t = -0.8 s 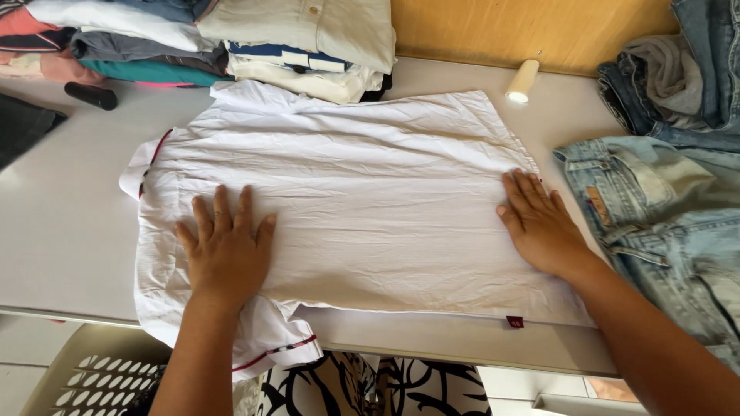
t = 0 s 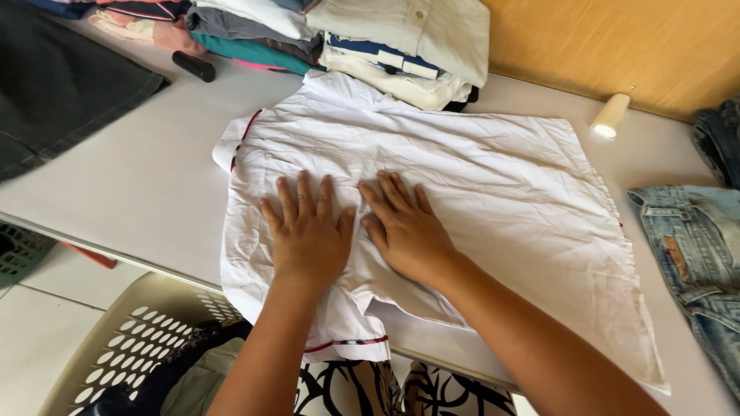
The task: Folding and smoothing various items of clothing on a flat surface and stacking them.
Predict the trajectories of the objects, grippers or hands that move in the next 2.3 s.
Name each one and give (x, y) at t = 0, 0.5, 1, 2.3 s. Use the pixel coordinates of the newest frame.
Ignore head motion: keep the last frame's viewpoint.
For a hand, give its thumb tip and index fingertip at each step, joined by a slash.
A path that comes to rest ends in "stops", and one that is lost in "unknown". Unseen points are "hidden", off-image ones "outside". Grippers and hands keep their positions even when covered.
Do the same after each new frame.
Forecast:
left hand: (352, 207)/(326, 180) (312, 209)/(290, 180) (303, 203)/(271, 179) (332, 129)/(330, 101)
right hand: (367, 223)/(365, 190) (384, 225)/(377, 195) (392, 225)/(383, 194) (373, 113)/(380, 85)

